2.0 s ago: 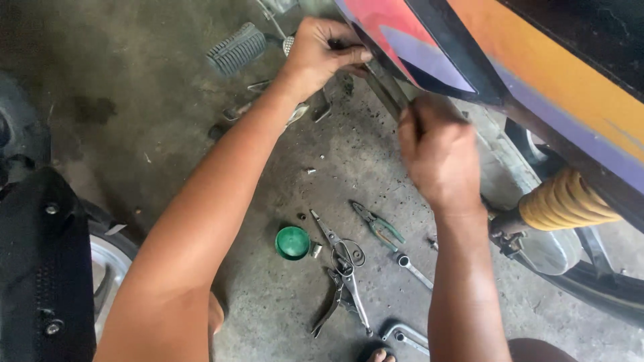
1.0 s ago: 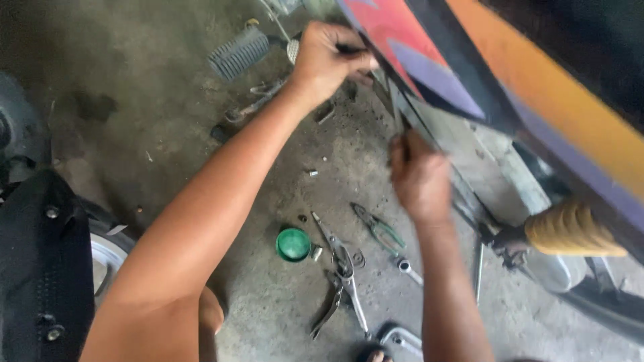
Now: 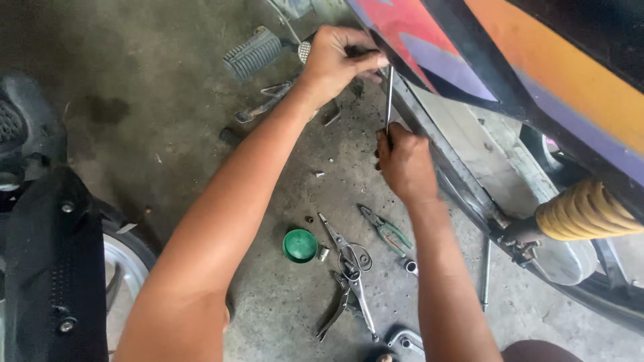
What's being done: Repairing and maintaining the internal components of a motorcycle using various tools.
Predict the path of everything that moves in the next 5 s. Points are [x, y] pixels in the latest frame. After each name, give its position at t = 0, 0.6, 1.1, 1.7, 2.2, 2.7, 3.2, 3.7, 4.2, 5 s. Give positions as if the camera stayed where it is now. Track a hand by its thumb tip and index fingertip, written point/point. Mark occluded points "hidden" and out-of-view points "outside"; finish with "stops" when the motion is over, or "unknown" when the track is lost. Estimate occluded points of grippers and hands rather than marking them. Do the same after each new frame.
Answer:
small silver wrench: [388, 105] [413, 88] [404, 101] [394, 94] [399, 100] [408, 87] [399, 103] [393, 107] [405, 106] [382, 117]
right hand: [382, 136]/[380, 146] [442, 103]/[441, 102] [413, 125]/[412, 130] [398, 126]/[396, 131] [402, 129]/[401, 126] [431, 113]/[429, 100] [402, 138]/[407, 134] [385, 136]/[389, 139] [411, 135]/[416, 137] [381, 135]/[384, 135]

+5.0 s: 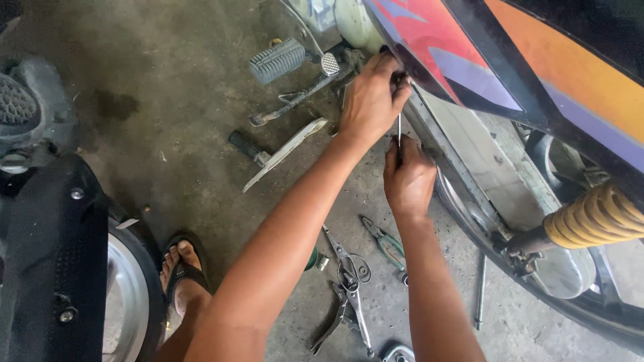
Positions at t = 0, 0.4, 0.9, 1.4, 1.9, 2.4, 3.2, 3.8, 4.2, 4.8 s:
small silver wrench: [399, 131] [381, 154] [374, 204] [375, 203] [375, 199] [376, 201] stops
left hand: [404, 83]/[399, 69] [390, 80]/[388, 75] [377, 141]/[368, 111] [343, 191]/[342, 185] [323, 217]/[323, 207] [325, 215]/[326, 207] [398, 118]/[393, 83] [457, 142]/[436, 100] [455, 145]/[443, 106] [386, 153]/[383, 147]
right hand: [395, 147]/[398, 148] [386, 169]/[384, 172] [381, 217]/[381, 219] [380, 216]/[381, 210] [368, 212]/[374, 210] [340, 159]/[340, 156] [488, 129]/[521, 122] [507, 117]/[520, 117] [504, 119]/[514, 121] [394, 184]/[398, 183]

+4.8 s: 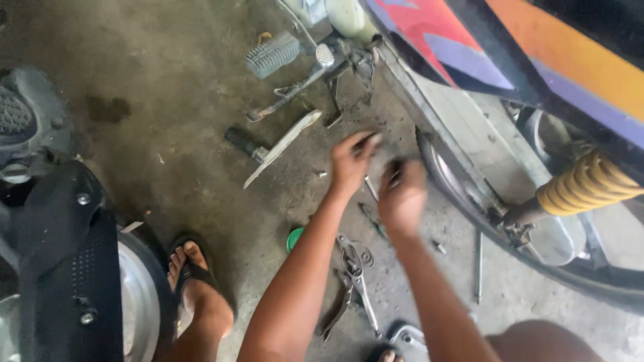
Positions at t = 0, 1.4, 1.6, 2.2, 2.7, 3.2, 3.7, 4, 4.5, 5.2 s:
metal scissors: [348, 249] [348, 249] [348, 249] [348, 249] [348, 249] [348, 249] [348, 249] [348, 249] [348, 249] [362, 225]
small black rubber piece: hidden hidden hidden hidden hidden [381, 95] [410, 65] [403, 77] [351, 162] [354, 191]
left hand: [380, 139]/[377, 133] [410, 207]/[408, 206] [493, 247]/[493, 244] [394, 223]/[389, 230] [343, 236]/[340, 235] [382, 102]/[383, 90] [406, 70]/[407, 65] [401, 85]/[399, 76] [351, 167]/[350, 159] [354, 198]/[353, 191]
right hand: [389, 168]/[393, 167] [471, 318]/[464, 304] [424, 284]/[429, 284] [396, 281]/[391, 277] [391, 256]/[387, 249] [414, 236]/[419, 214] [412, 246]/[417, 212] [409, 247]/[416, 214] [376, 272]/[361, 270] [355, 251]/[355, 244]

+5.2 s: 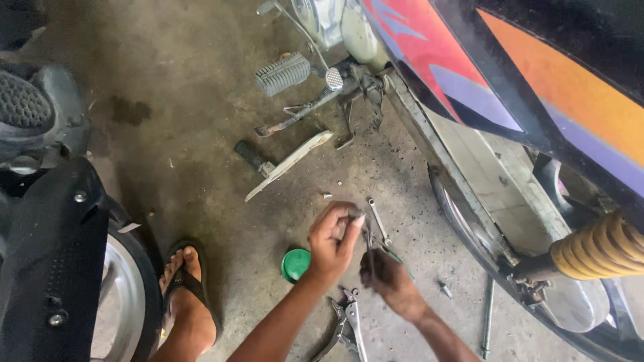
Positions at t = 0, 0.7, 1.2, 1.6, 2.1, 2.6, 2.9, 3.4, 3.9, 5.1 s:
metal scissors: [369, 249] [433, 205] [428, 206] [389, 240] stops
small black rubber piece: [361, 214] [382, 236] [381, 235] [376, 220] [382, 226] [384, 228] [385, 228] [380, 224] [379, 220] [382, 227]
left hand: [361, 221]/[360, 214] [377, 242]/[380, 233] [376, 236]/[379, 235] [377, 228]/[375, 222] [381, 236]/[380, 228] [384, 240]/[381, 229] [384, 239]/[382, 228] [379, 236]/[377, 225] [375, 230]/[377, 223] [379, 236]/[381, 228]
right hand: [361, 276]/[362, 268] [390, 240]/[400, 228] [386, 237]/[399, 233] [384, 266]/[376, 273] [382, 269]/[374, 264] [380, 267]/[373, 257] [383, 269]/[377, 265] [378, 265]/[380, 273] [378, 256]/[385, 270] [380, 262]/[385, 268]

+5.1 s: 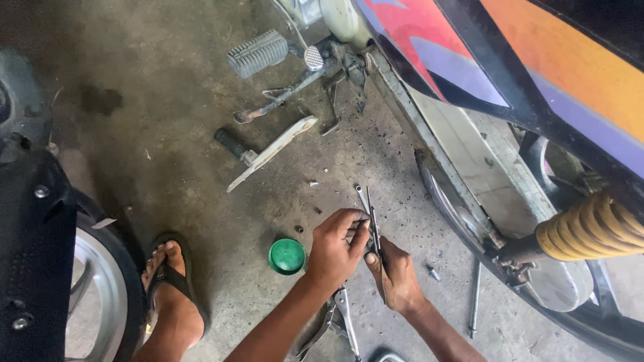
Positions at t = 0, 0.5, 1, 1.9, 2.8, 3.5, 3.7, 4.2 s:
metal scissors: [375, 235] [375, 238] [373, 236] [346, 252] stops
small black rubber piece: [367, 218] [367, 219] [365, 216] [382, 229] hidden hidden hidden hidden
left hand: [365, 227]/[366, 220] [366, 227]/[366, 220] [364, 226]/[364, 219] [381, 241]/[379, 230] [395, 75]/[395, 66] [393, 64]/[390, 59] [393, 65]/[390, 58] [394, 71]/[394, 67]
right hand: [367, 254]/[373, 259] [365, 255]/[368, 262] [363, 251]/[373, 267] [392, 235]/[392, 230] [405, 245]/[399, 237] [382, 250]/[379, 242] [374, 250]/[372, 240] [365, 251]/[364, 242]

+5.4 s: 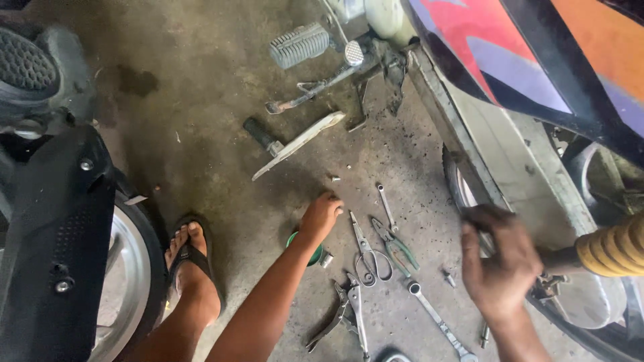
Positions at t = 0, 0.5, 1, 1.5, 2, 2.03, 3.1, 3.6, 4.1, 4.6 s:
small silver wrench: [386, 206] [386, 206] [386, 206] [386, 206] [386, 206] [386, 206] [386, 206] [386, 206] [381, 190] [417, 162]
left hand: [339, 211]/[341, 207] [420, 87]/[421, 73] [430, 80]/[433, 67] [428, 74]/[433, 69] [431, 66]/[427, 57] [430, 67]/[427, 56] [434, 72]/[433, 59] [432, 74]/[435, 61] [432, 72]/[439, 68] [425, 72]/[424, 64]
right hand: [468, 224]/[468, 218] [491, 181]/[543, 147] [489, 174]/[544, 135] [487, 175]/[544, 135] [480, 174]/[543, 133] [480, 174]/[542, 133] [483, 173]/[543, 135] [373, 211]/[381, 207] [371, 200]/[386, 197] [398, 158]/[396, 165]

